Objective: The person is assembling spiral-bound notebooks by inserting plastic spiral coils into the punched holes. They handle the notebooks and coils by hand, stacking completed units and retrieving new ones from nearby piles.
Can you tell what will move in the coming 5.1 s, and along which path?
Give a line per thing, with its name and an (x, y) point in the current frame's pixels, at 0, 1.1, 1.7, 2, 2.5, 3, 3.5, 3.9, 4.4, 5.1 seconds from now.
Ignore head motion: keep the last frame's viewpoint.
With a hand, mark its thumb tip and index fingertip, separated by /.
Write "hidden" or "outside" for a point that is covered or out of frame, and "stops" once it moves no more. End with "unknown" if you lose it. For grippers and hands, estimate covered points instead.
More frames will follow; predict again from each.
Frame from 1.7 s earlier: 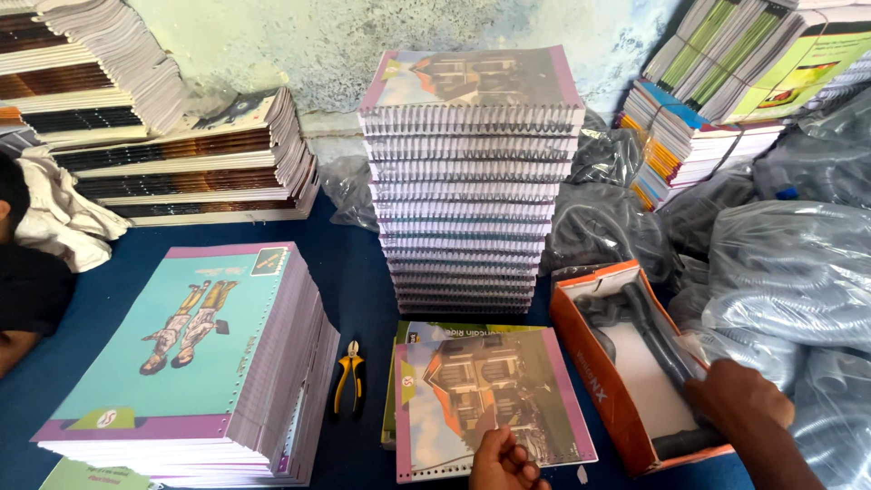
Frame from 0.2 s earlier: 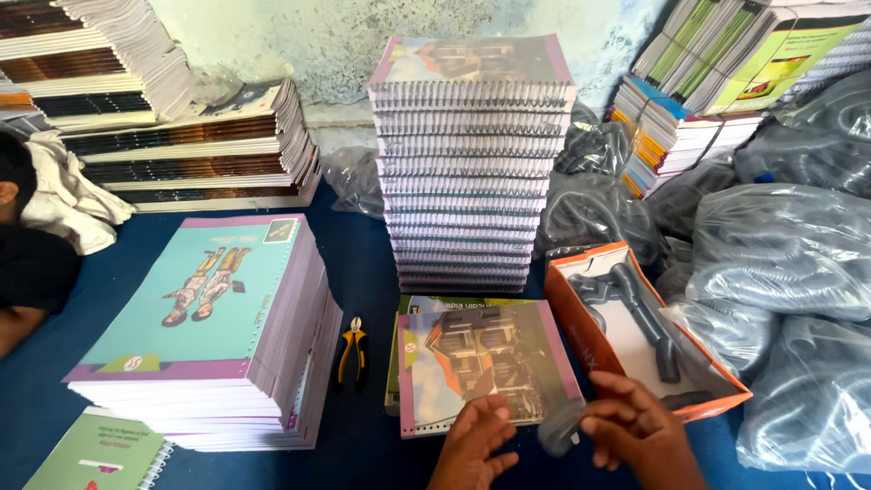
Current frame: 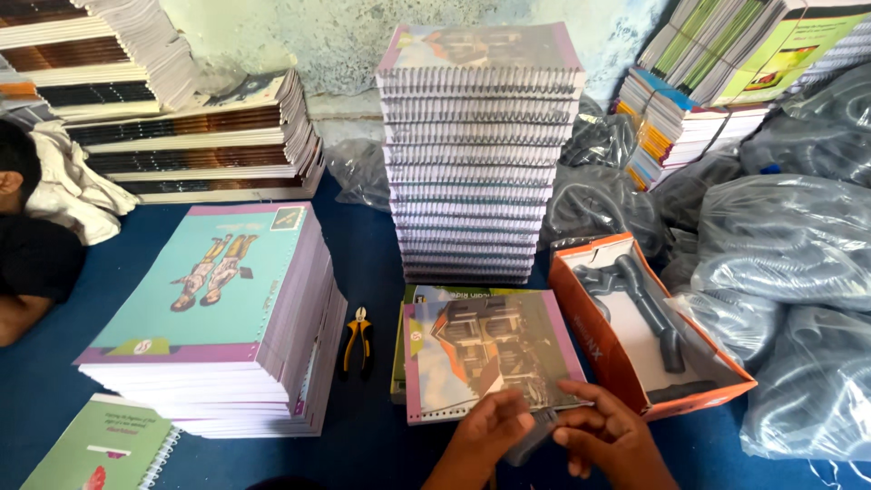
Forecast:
grey plastic spiral coil: (532, 436) (510, 474) (513, 462) (524, 454) (512, 451) (515, 473) (507, 482) (517, 449) (499, 451) (477, 414)
left hand: (524, 417)/(525, 401) (522, 487)/(512, 447) (517, 486)/(503, 448) (508, 474)/(501, 452) (474, 464)/(468, 448) (513, 488)/(504, 463) outside/(510, 468) (494, 466)/(495, 449) (452, 473)/(469, 462) (367, 434)/(352, 427)
right hand: (564, 434)/(563, 388) outside/(520, 478) (553, 470)/(542, 465) (572, 450)/(558, 452) (618, 427)/(628, 448) (546, 468)/(545, 478) (543, 477)/(535, 482) (586, 438)/(577, 443) (621, 416)/(620, 423) (712, 406)/(709, 407)

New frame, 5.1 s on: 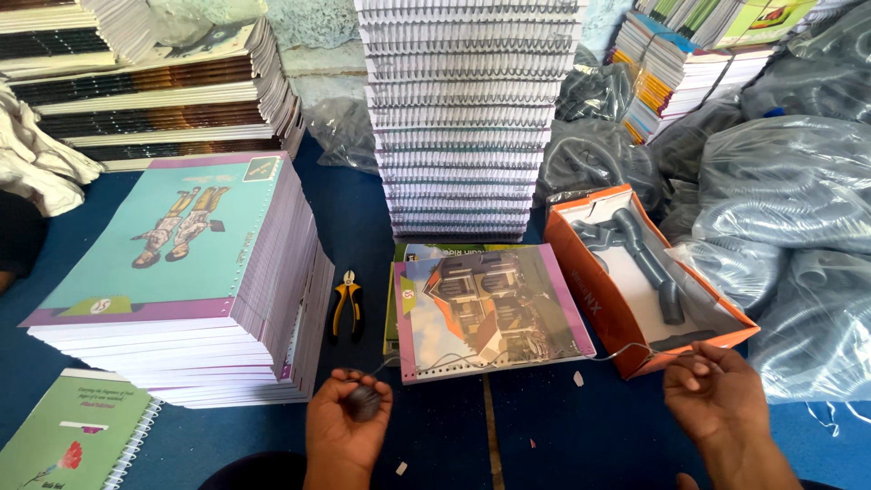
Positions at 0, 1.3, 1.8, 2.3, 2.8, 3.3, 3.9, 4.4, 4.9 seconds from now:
grey plastic spiral coil: (470, 362) (517, 395) (518, 397) (515, 388) (510, 372) (516, 381) (524, 397) (512, 394) (528, 390)
left hand: (355, 384)/(340, 377) (512, 424)/(510, 414) (524, 428)/(501, 389) (465, 401)/(482, 388) (421, 395)/(417, 388) (454, 397)/(455, 395) (506, 406)/(492, 373) (514, 414)/(494, 374) (515, 406)/(505, 387)
right hand: (707, 347)/(703, 348) (529, 425)/(520, 407) (531, 407)/(532, 404) (623, 350)/(632, 370) (654, 342)/(663, 352) (614, 354)/(609, 367) (538, 398)/(544, 380) (522, 409)/(519, 412) (584, 369)/(579, 383)

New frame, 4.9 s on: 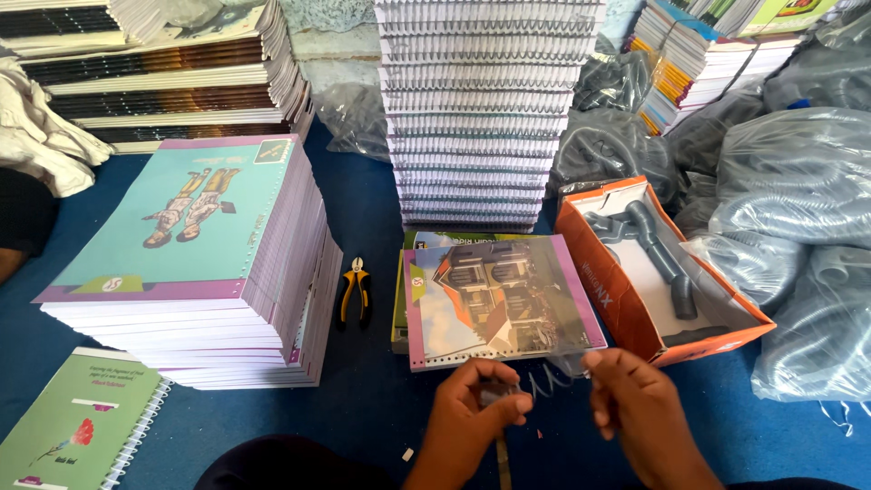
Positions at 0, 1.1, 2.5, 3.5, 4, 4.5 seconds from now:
grey plastic spiral coil: (539, 381) (537, 363) (544, 369) (537, 371) (548, 363) (552, 351)
left hand: (526, 397)/(516, 378) (462, 370)/(473, 366) (526, 391)/(519, 376) (503, 380)/(498, 365) (476, 389)/(497, 381) (419, 362)/(407, 355)
right hand: (596, 361)/(590, 376) (636, 338)/(629, 350) (567, 368)/(566, 363) (592, 363)/(578, 367) (614, 347)/(598, 357) (660, 335)/(654, 344)

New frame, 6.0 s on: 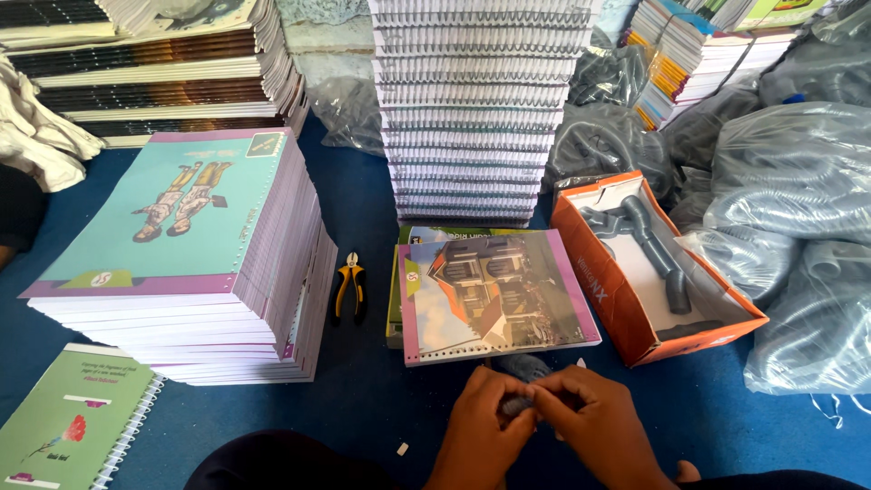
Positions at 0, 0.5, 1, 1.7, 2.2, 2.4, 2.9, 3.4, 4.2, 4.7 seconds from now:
grey plastic spiral coil: (521, 377) (533, 374) (544, 365) (548, 347) (503, 331) (502, 338) (484, 355) (490, 342) (496, 452) (490, 405)
left hand: (536, 411)/(520, 386) (512, 380)/(491, 390) (511, 372)/(523, 390) (402, 335)/(420, 341) (247, 348)/(264, 346) (208, 361)/(225, 358) (148, 398)/(160, 389) (301, 352)/(311, 354) (509, 386)/(514, 405) (529, 429)/(521, 397)
right hand: (533, 394)/(537, 399) (553, 377)/(550, 379) (545, 383)/(546, 378) (643, 328)/(643, 348) (679, 322)/(673, 330) (683, 323)/(679, 331) (710, 325)/(705, 332) (655, 331)/(655, 345) (513, 459)/(514, 450) outside

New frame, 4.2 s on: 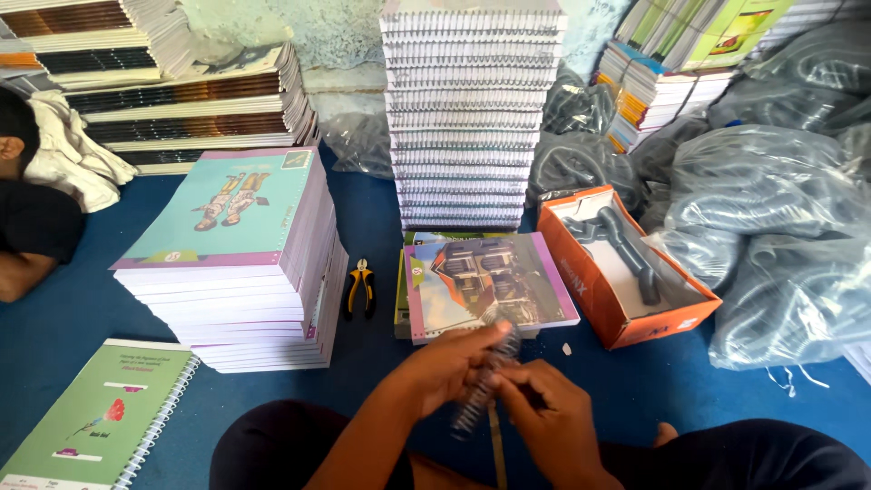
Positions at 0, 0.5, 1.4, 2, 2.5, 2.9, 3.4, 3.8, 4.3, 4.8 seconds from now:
grey plastic spiral coil: (486, 381) (480, 340) (454, 337) (409, 328) (408, 332) (403, 331) (401, 331) (400, 333) (382, 355) (384, 355)
left hand: (494, 325)/(500, 351) (510, 351)/(505, 336) (432, 341)/(438, 346) (410, 332)/(416, 325) (398, 327)/(405, 325) (389, 319)/(393, 330) (390, 317)/(394, 331) (393, 313)/(398, 334) (406, 313)/(411, 332) (406, 314)/(409, 332)
right hand: (500, 383)/(500, 379) (526, 418)/(522, 415) (471, 356)/(473, 337) (431, 343)/(422, 346) (421, 341)/(413, 346) (417, 332)/(412, 343) (415, 331)/(411, 341) (415, 333)/(410, 342) (416, 331)/(415, 341) (416, 326)/(405, 347)

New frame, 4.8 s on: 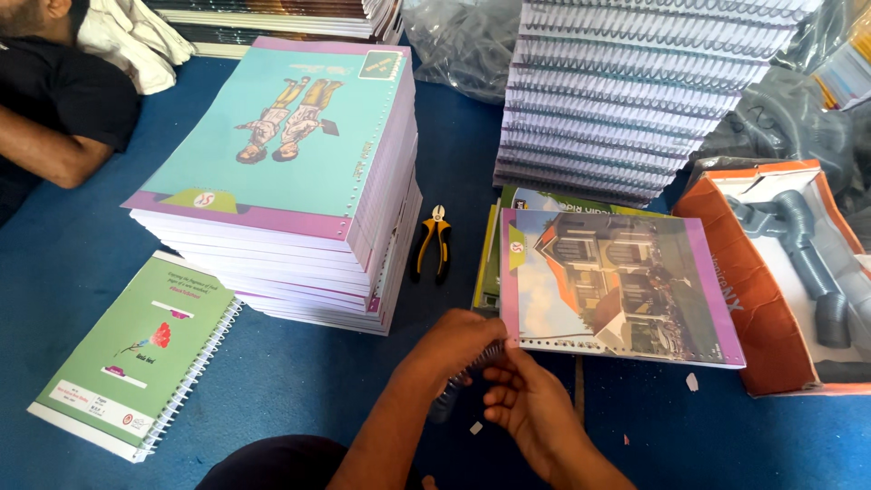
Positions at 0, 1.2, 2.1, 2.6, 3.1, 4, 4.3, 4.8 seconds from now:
grey plastic spiral coil: (465, 374) (465, 358) (475, 360) (479, 358) (483, 354) (453, 376) (445, 379) (459, 378)
left hand: (504, 329)/(502, 349) (494, 326)/(484, 336) (499, 334)/(496, 338) (506, 332)/(504, 344) (505, 327)/(502, 344) (499, 329)/(493, 335) (501, 351)/(491, 319) (509, 326)/(509, 348)
right hand: (513, 344)/(493, 365) (498, 362)/(491, 363) (508, 362)/(501, 365) (519, 361)/(513, 366) (518, 360)/(513, 362) (523, 347)/(507, 354) (523, 348)/(505, 353) (519, 345)/(495, 362)

